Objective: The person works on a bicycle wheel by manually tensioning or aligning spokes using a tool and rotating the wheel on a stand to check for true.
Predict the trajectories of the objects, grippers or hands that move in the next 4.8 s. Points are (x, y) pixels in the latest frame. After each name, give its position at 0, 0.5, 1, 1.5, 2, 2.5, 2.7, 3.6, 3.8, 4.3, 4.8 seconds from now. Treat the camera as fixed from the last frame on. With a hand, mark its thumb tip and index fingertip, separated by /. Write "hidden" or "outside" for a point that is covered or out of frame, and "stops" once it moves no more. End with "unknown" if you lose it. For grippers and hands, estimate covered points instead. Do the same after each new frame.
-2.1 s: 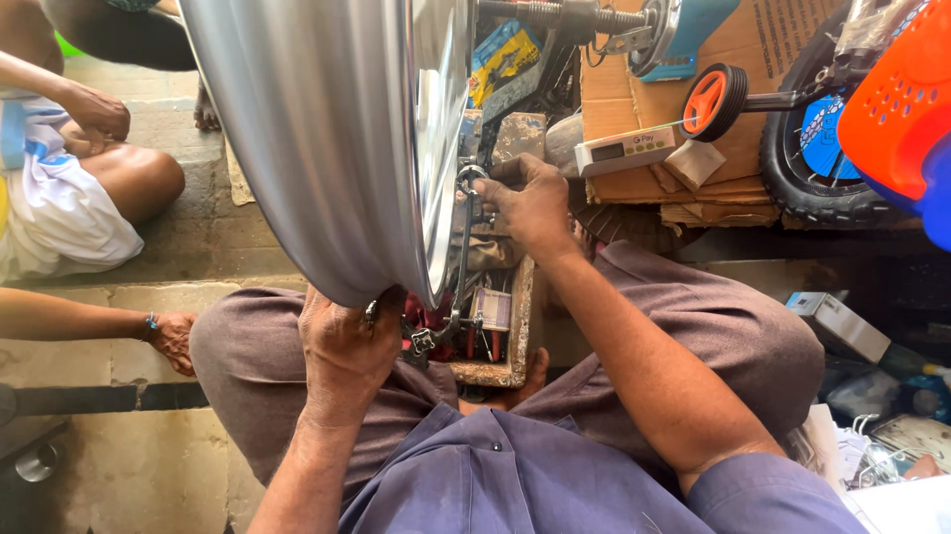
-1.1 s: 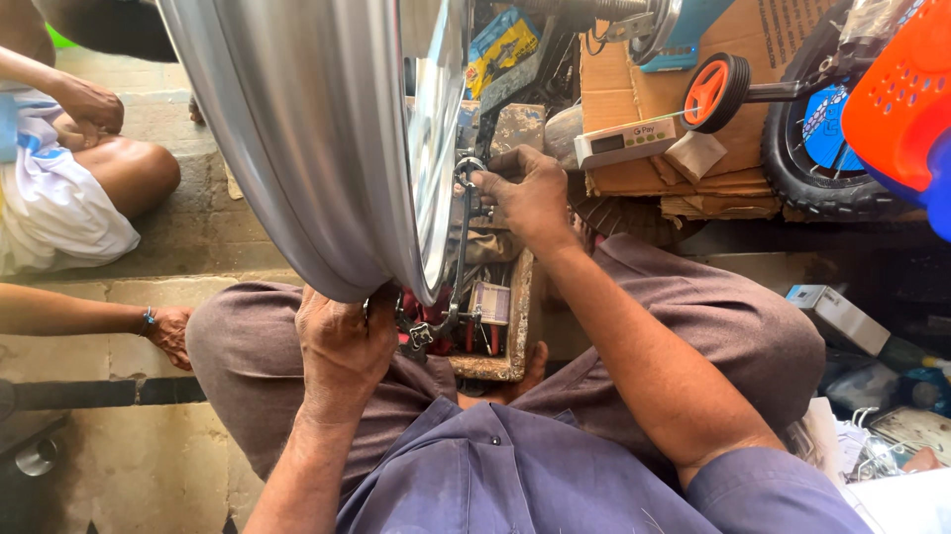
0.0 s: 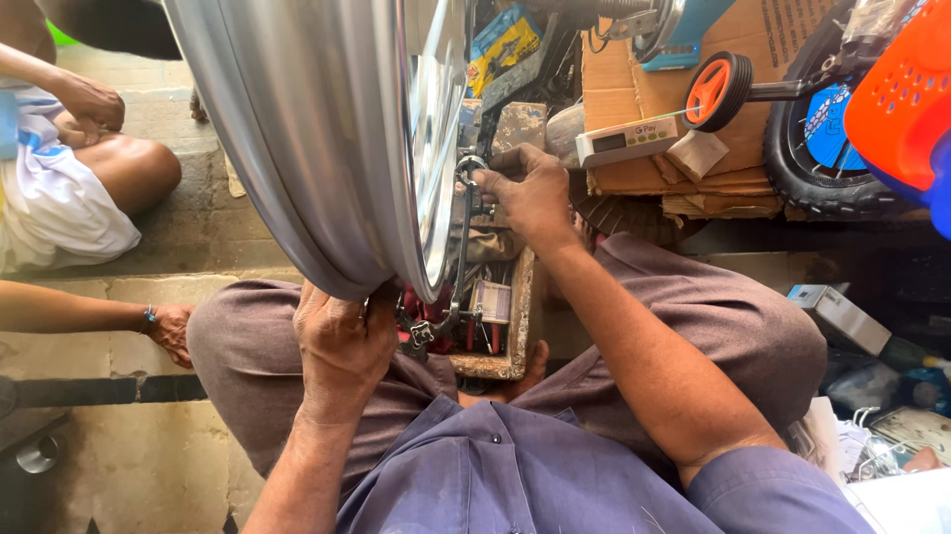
chrome spoked wheel: (342, 126) (328, 126) (324, 128) (309, 110) (301, 68) (306, 41) (297, 49) (296, 57) stops
round metal spoke wrench: (471, 171) (471, 166) (472, 167) (470, 167) (470, 161) (484, 186) (484, 196) (453, 175) (448, 176) (431, 176) (426, 177)
left hand: (385, 278)/(387, 267) (369, 283)/(351, 264) (371, 281)/(337, 280) (379, 275)/(370, 255) (367, 213)/(362, 189) (434, 147)/(440, 133) (432, 153)/(436, 145) (424, 151)/(434, 180) (425, 146)/(440, 176) (413, 148)/(423, 160) (451, 184)/(430, 171)
right hand: (478, 173)/(488, 168) (478, 170)/(488, 166) (478, 170)/(488, 167) (475, 170)/(489, 163) (481, 165)/(486, 158) (483, 180)/(460, 162) (482, 191)/(457, 175) (469, 177)/(460, 160) (466, 182)/(460, 166) (435, 189)/(432, 166) (449, 202)/(444, 186)

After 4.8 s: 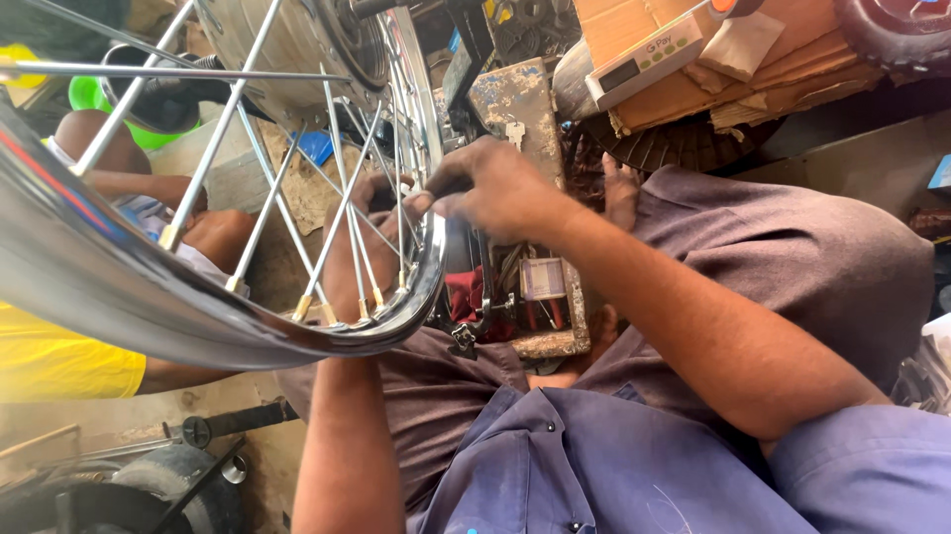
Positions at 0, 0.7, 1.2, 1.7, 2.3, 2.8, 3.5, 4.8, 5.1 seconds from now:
chrome spoked wheel: (238, 141) (235, 136) (227, 145) (238, 148) (237, 128) (237, 140) (223, 114) (243, 105) (251, 103)
left hand: (424, 199)/(407, 189) (400, 180)/(386, 182) (381, 259)/(411, 228) (402, 275)/(412, 259) (392, 247)/(401, 210) (415, 253)/(412, 225) (231, 136)/(185, 108) (228, 34)/(251, 33) (220, 37)/(235, 60)
right hand: (435, 212)/(430, 196) (438, 203)/(440, 186) (441, 273)/(439, 277) (458, 267)/(458, 261) (446, 272)/(444, 269) (448, 274)/(447, 270) (296, 172)/(256, 109) outside outside

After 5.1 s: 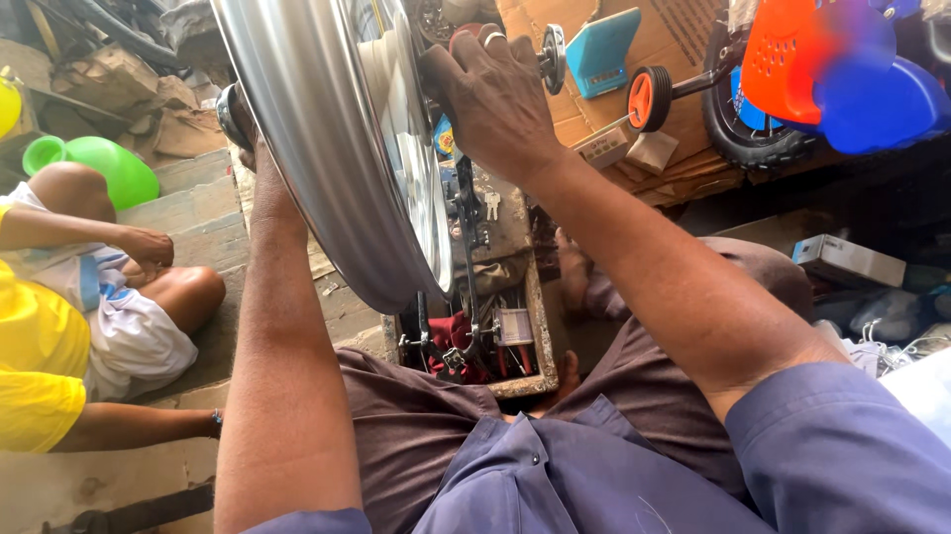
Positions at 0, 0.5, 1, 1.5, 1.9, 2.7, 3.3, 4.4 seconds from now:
chrome spoked wheel: (345, 133) (350, 138) (305, 150) (292, 143) (300, 131) (304, 178) (304, 178) (283, 165)
left hand: (264, 110)/(258, 133) (345, 118)/(348, 110) (338, 90)/(339, 91) (330, 82)/(338, 91) (330, 85)/(335, 80) (484, 365)/(479, 339) (385, 232)/(369, 203) (413, 193)/(391, 174)
right hand: (439, 88)/(441, 78) (447, 100)/(440, 78) (471, 92)/(471, 69) (466, 84)/(471, 70) (464, 66)/(473, 59) (492, 320)/(469, 331) (479, 314)/(489, 289) (477, 300)/(472, 279)

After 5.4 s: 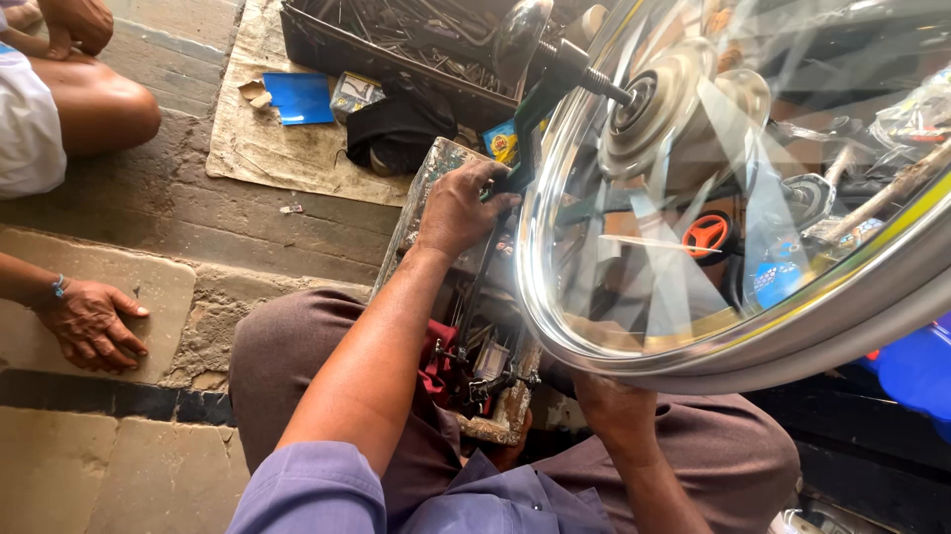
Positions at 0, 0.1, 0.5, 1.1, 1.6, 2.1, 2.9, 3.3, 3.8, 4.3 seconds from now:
chrome spoked wheel: (728, 171) (727, 172) (728, 176) (728, 178) (730, 186) (760, 218) (561, 68) (622, 97) (630, 99) (692, 131)
left hand: (520, 200)/(506, 170) (521, 200)/(506, 168) (519, 199)/(505, 167) (515, 197)/(503, 168) (515, 199)/(502, 168) (506, 201)/(498, 173) (468, 215)/(452, 207) (493, 219)/(476, 216) (496, 227)/(478, 221) (536, 233)/(519, 237)
right hand: (567, 350)/(569, 328) (566, 350)/(567, 329) (562, 342)/(563, 321) (650, 388)/(662, 376) (798, 384)/(783, 377) (555, 362)/(549, 352) (543, 257)/(533, 229) (534, 259)/(524, 235) (552, 252)/(540, 237) (561, 266)/(543, 235)

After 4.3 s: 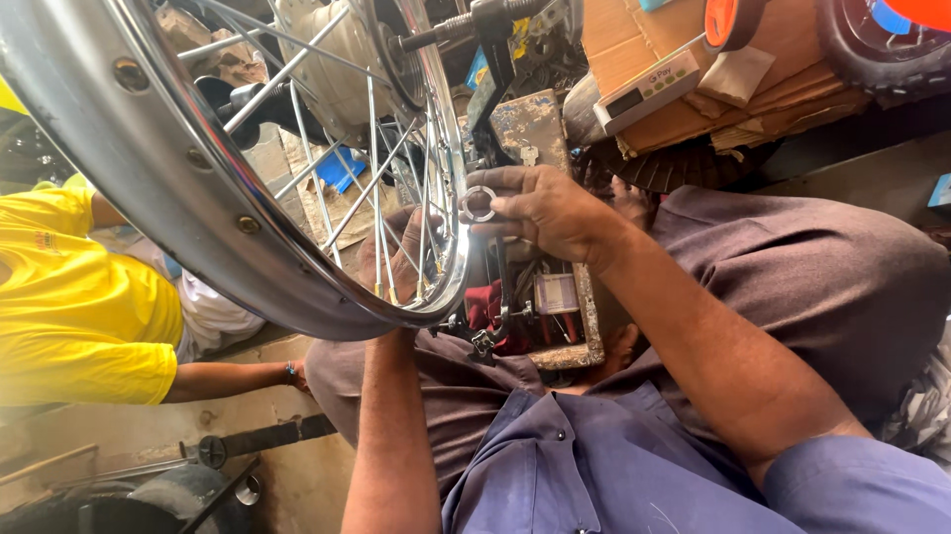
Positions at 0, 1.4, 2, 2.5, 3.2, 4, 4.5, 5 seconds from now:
chrome spoked wheel: (267, 141) (280, 144) (281, 147) (289, 148) (292, 148) (300, 155) (311, 156) (319, 164)
round metal spoke wrench: (478, 203) (446, 201) (442, 212) (446, 215) (470, 185) (443, 201) (445, 196) hidden
left hand: (418, 212)/(434, 212) (423, 206)/(407, 185) (421, 212)/(413, 195) (421, 211)/(402, 189) (395, 202)/(410, 194) (398, 205)/(418, 213) (407, 198)/(423, 183) (407, 188)/(417, 213)
right hand: (496, 204)/(471, 183) (456, 205)/(448, 186) (455, 210)/(447, 192) (460, 217)/(451, 197) (480, 185)/(471, 166) (455, 206)/(446, 195) (448, 206)/(446, 175) (452, 213)/(451, 180)

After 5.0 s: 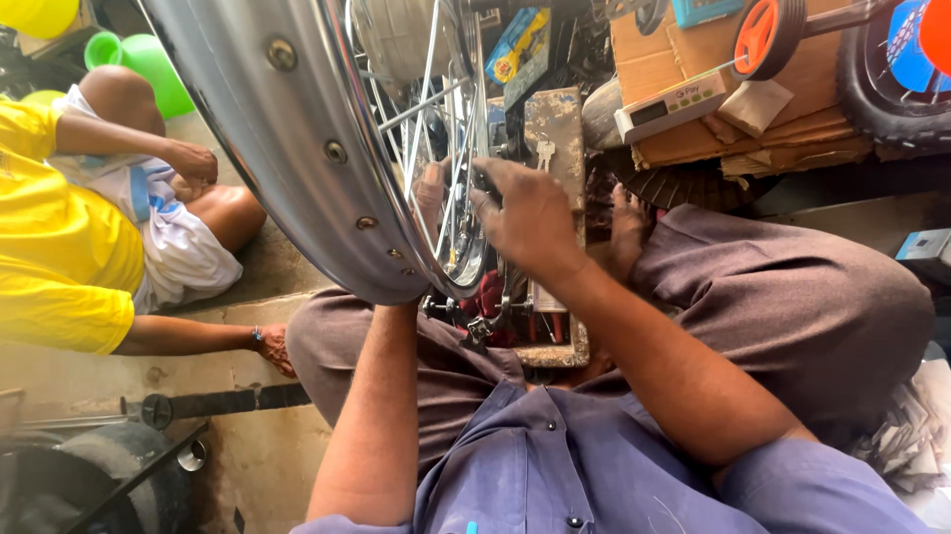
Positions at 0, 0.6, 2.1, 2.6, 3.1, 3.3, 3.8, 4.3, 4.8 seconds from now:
chrome spoked wheel: (342, 126) (309, 100) (340, 158) outside outside outside outside outside outside
left hand: (429, 163)/(433, 191) (411, 176)/(423, 172) (314, 224)/(312, 218) (411, 174)/(382, 133) (430, 138)/(412, 111) stops
right hand: (472, 195)/(475, 163) (471, 182)/(465, 154) (514, 141)/(521, 117) (548, 225)/(561, 206) (517, 268)/(517, 233) (502, 270)/(504, 241) (487, 271)/(473, 257) (505, 263)/(472, 256) (509, 266)/(487, 248)

